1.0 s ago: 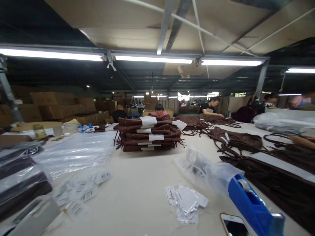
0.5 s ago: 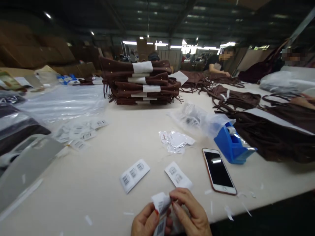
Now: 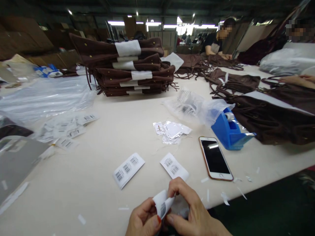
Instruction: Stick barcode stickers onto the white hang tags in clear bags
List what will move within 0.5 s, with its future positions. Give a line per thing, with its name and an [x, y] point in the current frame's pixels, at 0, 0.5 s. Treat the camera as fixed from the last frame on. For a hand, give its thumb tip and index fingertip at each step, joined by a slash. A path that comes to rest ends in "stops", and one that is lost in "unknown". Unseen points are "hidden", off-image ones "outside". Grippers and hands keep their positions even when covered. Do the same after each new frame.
right hand: [175, 216]/[173, 203] [175, 209]/[168, 199]

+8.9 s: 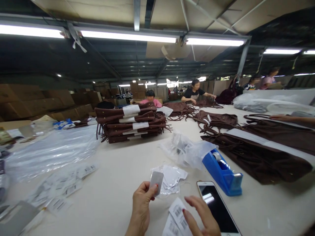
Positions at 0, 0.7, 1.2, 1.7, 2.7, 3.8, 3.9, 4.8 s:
short barcode sticker strip: [183, 218] [183, 218] [183, 218] [183, 218] [183, 218] [187, 227] [186, 227] [181, 230]
white hang tag in clear bag: [156, 183] [157, 172] [144, 212] [140, 227] outside outside outside outside
single barcode sticker: hidden hidden hidden hidden [178, 230] [185, 226] [184, 226] outside
left hand: [157, 185]/[155, 190] [154, 199]/[151, 181] unknown
right hand: [184, 204]/[182, 194] [162, 166]/[161, 169] [146, 197]/[148, 203] [136, 227]/[136, 232] outside [194, 228]/[192, 210] [195, 226]/[193, 212] outside/[189, 219]

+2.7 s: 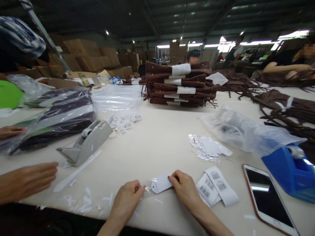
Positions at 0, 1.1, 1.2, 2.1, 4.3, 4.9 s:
white hang tag in clear bag: [161, 184] [169, 182] [169, 181] [166, 183] stops
single barcode sticker: [221, 186] [222, 187] [221, 186] [233, 194] [277, 221] [269, 222]
right hand: [171, 176]/[171, 183] [232, 192]/[232, 180] [234, 192]/[232, 181] [238, 206]/[239, 186] outside/[280, 199] outside/[277, 206]

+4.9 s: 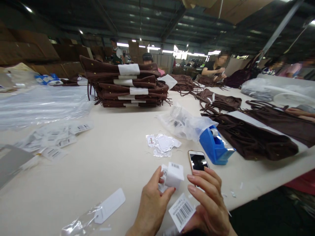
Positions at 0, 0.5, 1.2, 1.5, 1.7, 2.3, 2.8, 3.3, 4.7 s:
white hang tag in clear bag: [110, 206] [110, 206] [102, 211] [104, 210] [104, 209] [106, 209] [111, 205] [109, 206] [91, 228]
single barcode sticker: [182, 212] [160, 213] [124, 204] [105, 209] [105, 209] [106, 210] [111, 205] hidden [82, 235]
left hand: [170, 188]/[166, 171] [151, 210]/[149, 223] [92, 230]/[95, 222] outside/[96, 222] outside/[96, 224] outside/[97, 224] [86, 235]/[102, 214] outside/[103, 215] [90, 233]/[88, 220]
right hand: [182, 228]/[189, 192] [161, 226]/[164, 198] [127, 199]/[129, 203] [109, 199]/[112, 205] [110, 200]/[112, 205] [110, 200]/[111, 206] [116, 198]/[117, 194] [109, 218]/[106, 202] [95, 223]/[91, 219]

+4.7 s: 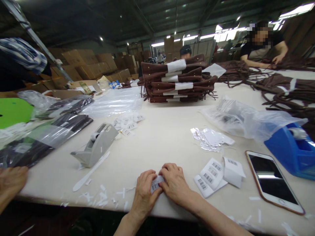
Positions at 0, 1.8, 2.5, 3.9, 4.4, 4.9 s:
short barcode sticker strip: [234, 172] [234, 172] [232, 167] [247, 168] stops
white hang tag in clear bag: [157, 184] [201, 116] stops
white hang tag in clear bag: hidden hidden hidden hidden [213, 135] [210, 142]
left hand: [160, 187]/[157, 178] [171, 156]/[168, 151] [219, 167]/[212, 158] [216, 143]/[213, 137] [214, 140]/[210, 136] [195, 150]/[203, 143]
right hand: [163, 182]/[160, 178] [235, 146]/[231, 144] [242, 167]/[241, 158] [241, 182]/[235, 173] unknown

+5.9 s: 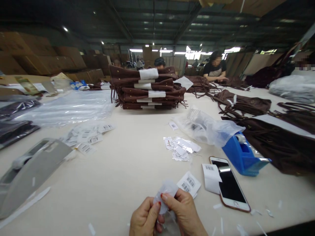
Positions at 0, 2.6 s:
short barcode sticker strip: [212, 178] [201, 191]
white hang tag in clear bag: [165, 195] [148, 186]
left hand: [161, 201]/[163, 208] [195, 202]/[187, 189]
right hand: [163, 195]/[161, 202] [217, 196]/[214, 177]

